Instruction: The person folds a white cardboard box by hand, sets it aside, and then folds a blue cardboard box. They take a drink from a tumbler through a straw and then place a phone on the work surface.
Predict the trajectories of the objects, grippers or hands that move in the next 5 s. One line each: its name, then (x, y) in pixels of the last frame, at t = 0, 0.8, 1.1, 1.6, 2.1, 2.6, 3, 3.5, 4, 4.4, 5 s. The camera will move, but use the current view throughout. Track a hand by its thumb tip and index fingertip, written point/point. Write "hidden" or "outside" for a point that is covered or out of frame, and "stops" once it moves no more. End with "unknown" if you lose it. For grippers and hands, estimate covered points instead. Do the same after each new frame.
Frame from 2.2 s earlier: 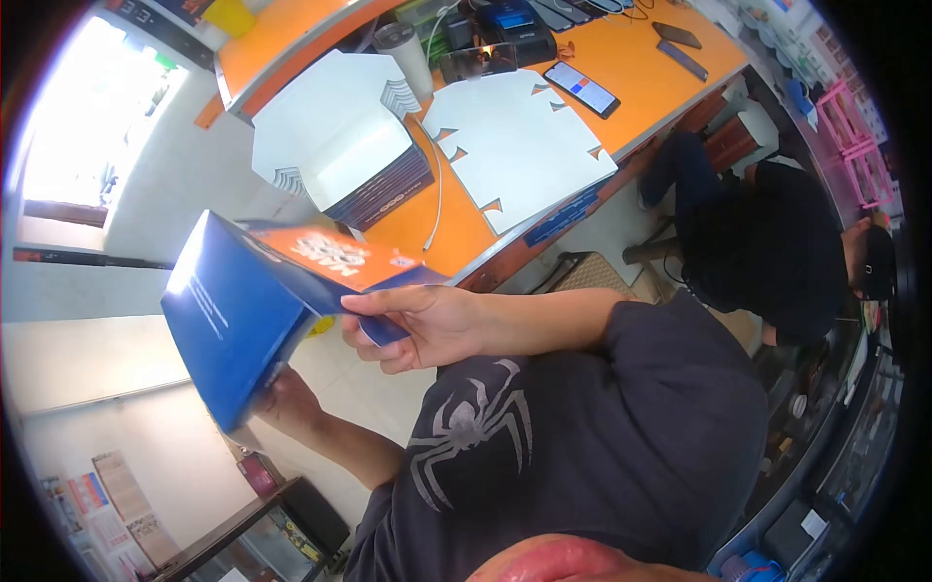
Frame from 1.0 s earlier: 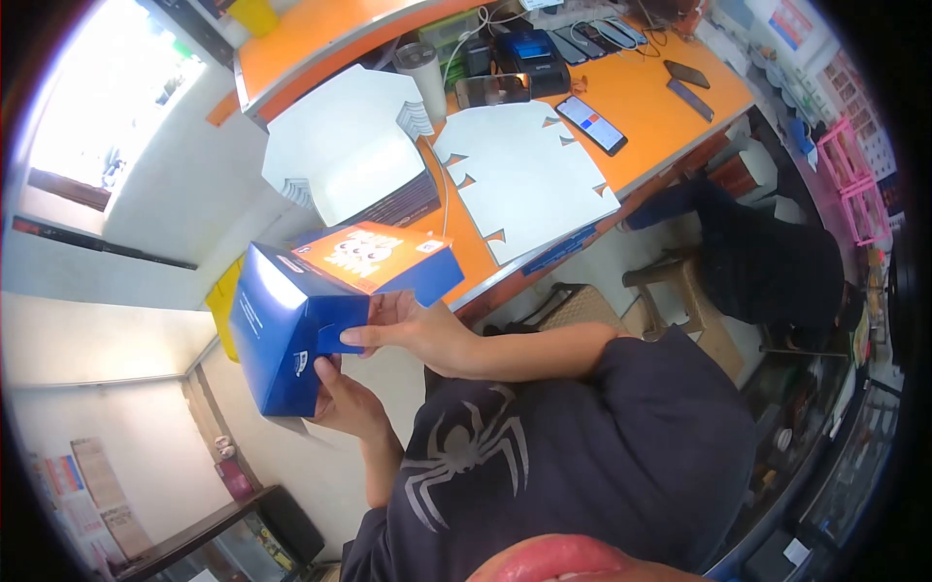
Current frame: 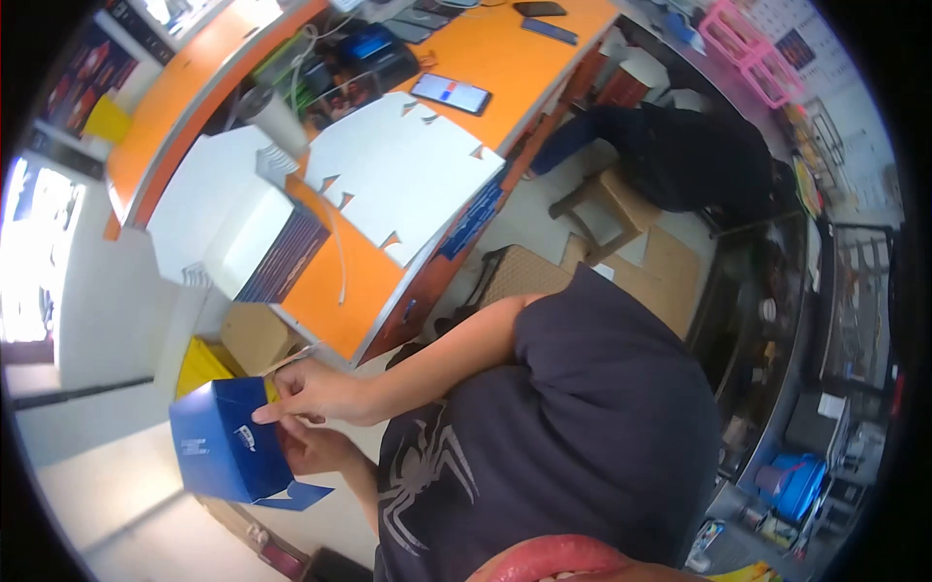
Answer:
blue cardboard food box with white inside: (236, 434) (336, 404) (364, 412) (238, 425) (187, 391) (181, 411) (188, 409) (201, 382) (262, 356) (304, 347) (274, 316)
left hand: (280, 417)/(270, 403) (323, 468)/(305, 460) (349, 455)/(336, 448) (200, 530)/(168, 506) (239, 445)/(212, 441) (241, 456)/(215, 461) (247, 451)/(224, 457) (261, 427)/(220, 437) (286, 433)/(247, 416) (321, 430)/(277, 389) (303, 414)/(231, 359)
right hand: (261, 416)/(282, 414) (309, 462)/(280, 451) (346, 448)/(329, 423) (316, 465)/(296, 438) (271, 427)/(265, 420) (274, 440)/(276, 436) (270, 437)/(274, 435) (277, 434)/(270, 425) (300, 313)/(285, 289) (349, 287)/(336, 280) (336, 252)/(324, 263)

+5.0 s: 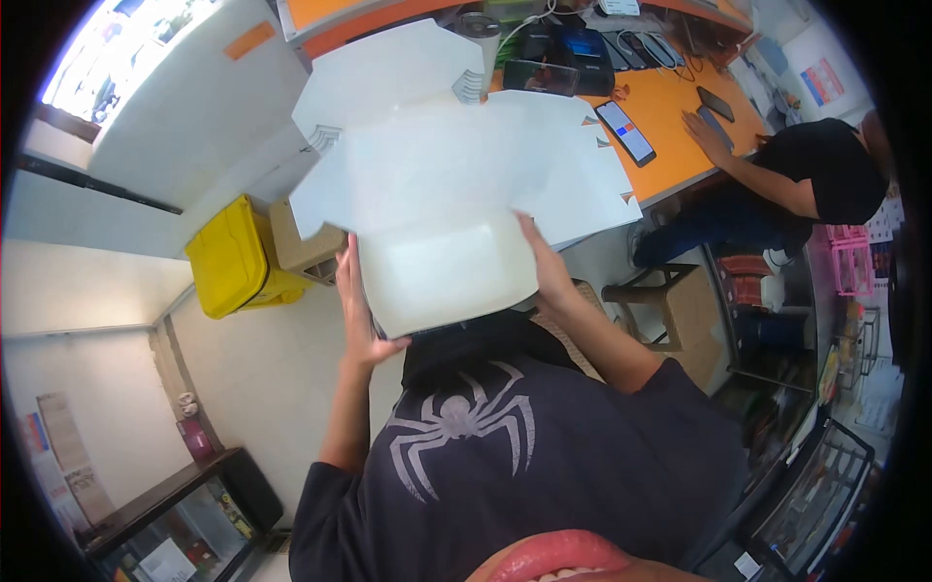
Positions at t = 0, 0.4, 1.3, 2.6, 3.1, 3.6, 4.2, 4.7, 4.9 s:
blue cardboard food box with white inside: (434, 233) (386, 83) (385, 98) (399, 104) stops
left hand: (416, 344)/(353, 246) (365, 169)/(316, 99) (368, 179)/(322, 123) (355, 174)/(352, 145) (359, 173)/(349, 143) (360, 172)/(356, 147) unknown
right hand: (529, 215)/(497, 213) (467, 45)/(455, 42) (449, 68)/(457, 77) (449, 93)/(459, 95) (448, 92)/(458, 94) (448, 94)/(459, 94) (444, 91)/(457, 94) (442, 75)/(450, 85) (444, 75)/(446, 87)

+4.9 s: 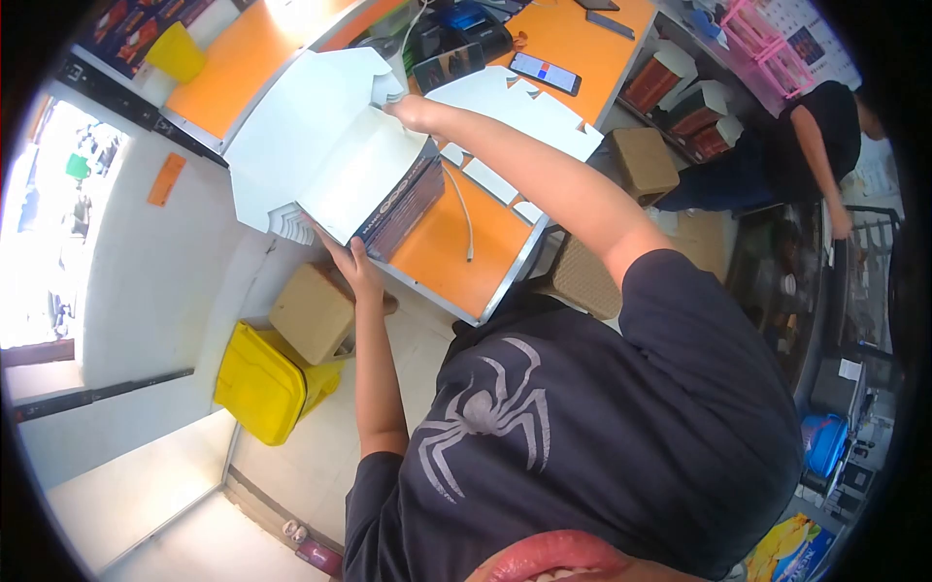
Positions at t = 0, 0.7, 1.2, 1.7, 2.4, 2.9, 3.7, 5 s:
blue cardboard food box with white inside: (352, 157) (347, 151) (342, 150) (362, 138) (365, 134) (352, 136) (355, 134) (356, 159)
left hand: (356, 238)/(309, 216) (360, 224)/(313, 201) (445, 176)/(385, 125) (442, 143)/(414, 110) (448, 145)/(433, 121) (440, 145)/(427, 126) (436, 152)/(431, 129) (324, 204)/(307, 206)
right hand: (379, 109)/(383, 119) (386, 114)/(377, 117) (385, 110)/(381, 114) (404, 129)/(396, 127) (454, 143)/(446, 134) (453, 158)/(449, 143) (453, 156)/(452, 143) (408, 126)/(404, 127)

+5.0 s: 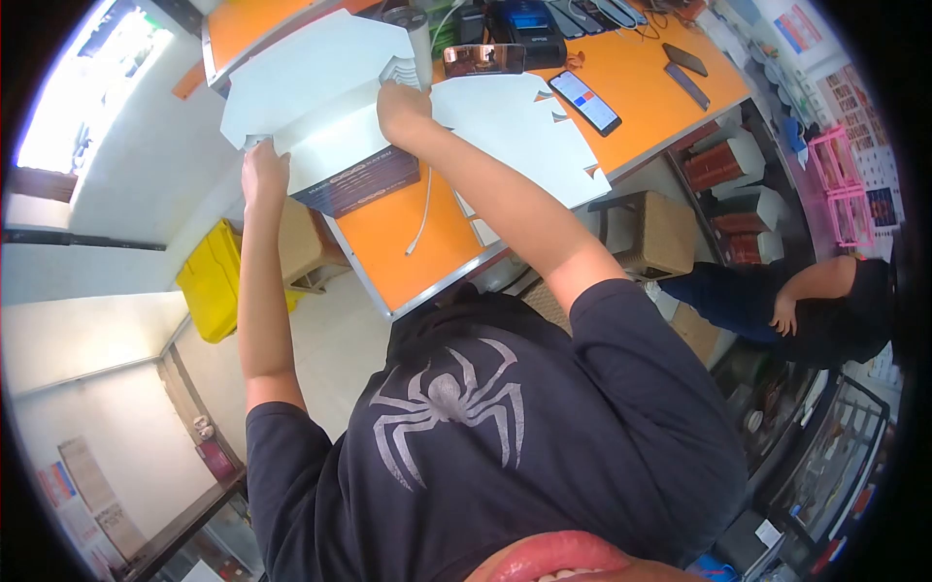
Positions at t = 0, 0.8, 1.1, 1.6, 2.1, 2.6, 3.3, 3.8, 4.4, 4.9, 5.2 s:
blue cardboard food box with white inside: (329, 122) (331, 128) (338, 128) (335, 126) (342, 137) (338, 130) (335, 129) (328, 127) stops
left hand: (285, 155)/(271, 152) (294, 144)/(280, 156) (284, 149)/(279, 154) (292, 144)/(283, 153) (294, 154)/(283, 159) (296, 149)/(277, 151) (298, 157)/(284, 151) (286, 155)/(273, 154) (498, 244)/(496, 208) (493, 244)/(484, 220) (493, 246)/(482, 218)
right hand: (390, 106)/(389, 105) (388, 101)/(391, 99) (396, 96)/(396, 98) (390, 103)/(396, 100) (389, 94)/(391, 96) (392, 92)/(392, 95) (388, 104)/(394, 104) (510, 136)/(520, 127) (583, 185)/(607, 177) (577, 362)/(572, 352) (577, 390)/(580, 387)

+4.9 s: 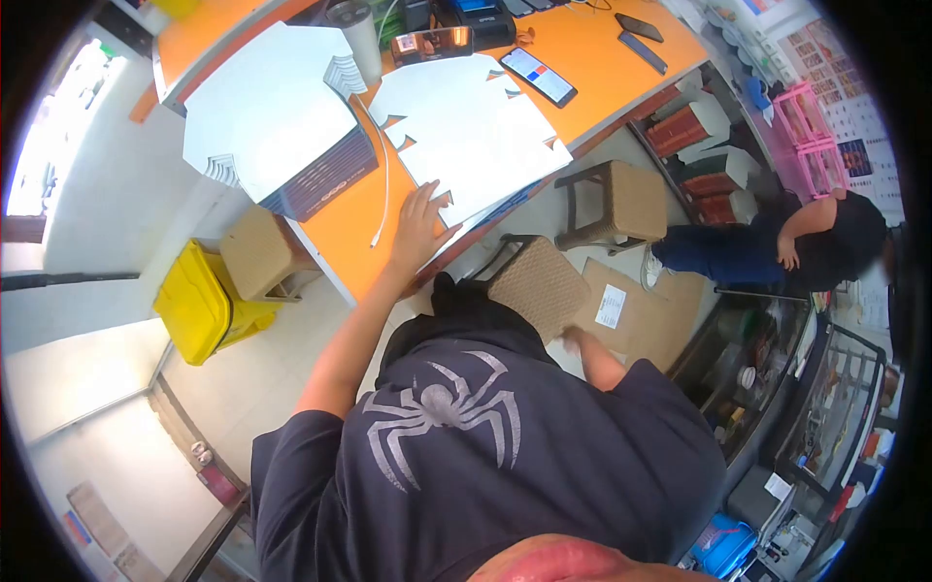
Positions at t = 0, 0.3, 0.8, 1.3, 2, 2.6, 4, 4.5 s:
tan plastic stool with woven top: (536, 285) (536, 285) (536, 285) (536, 285) (538, 282) (542, 307) hidden hidden
left hand: (457, 225)/(445, 202) (457, 228)/(443, 201) (460, 229)/(446, 202) (458, 227)/(446, 200) (457, 237)/(446, 191) (460, 239)/(443, 190) (476, 224)/(430, 178) (466, 216)/(424, 180)
right hand: (561, 338)/(554, 329) (563, 365)/(566, 362) (550, 377)/(550, 369) (540, 360)/(543, 353) (532, 295)/(555, 291) (549, 286)/(580, 276) (551, 263)/(539, 258) (526, 200)/(521, 196)

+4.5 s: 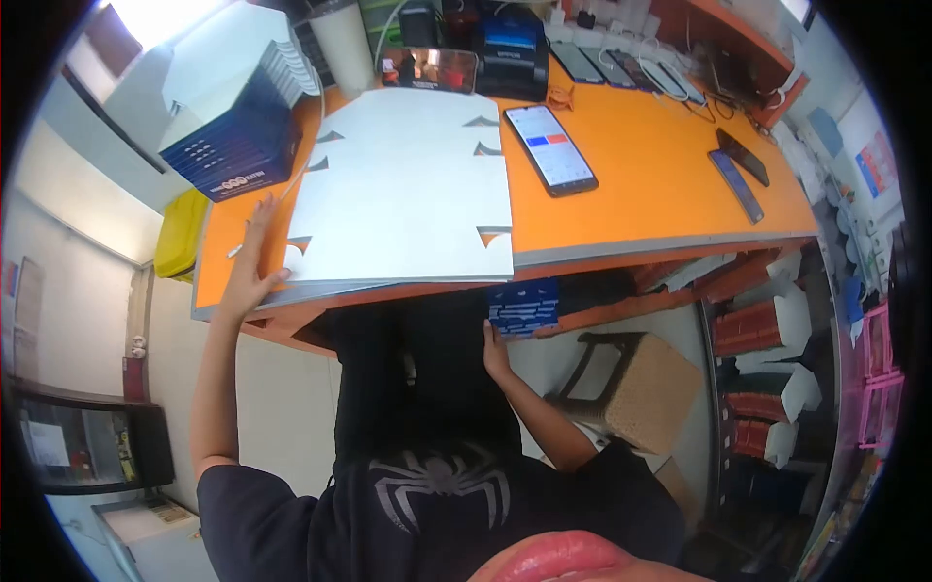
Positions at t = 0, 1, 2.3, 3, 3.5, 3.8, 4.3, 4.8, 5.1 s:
white tumbler with clear lid and metal straw: (342, 44) (340, 49) (178, 250) (221, 351) (269, 312) (262, 314) (257, 324) stops
left hand: (294, 274)/(272, 203) (256, 283)/(245, 220) (197, 328)/(206, 272) (201, 323)/(221, 300) (220, 240)/(238, 241) (215, 251)/(232, 247) (201, 250)/(221, 240) (195, 251)/(218, 236) (192, 254)/(216, 236)
right hand: (483, 323)/(492, 319) (308, 35)/(364, 4) (113, 315)/(121, 204) (421, 115)/(424, 100) (458, 57)/(461, 47) (459, 63)/(462, 52) stops

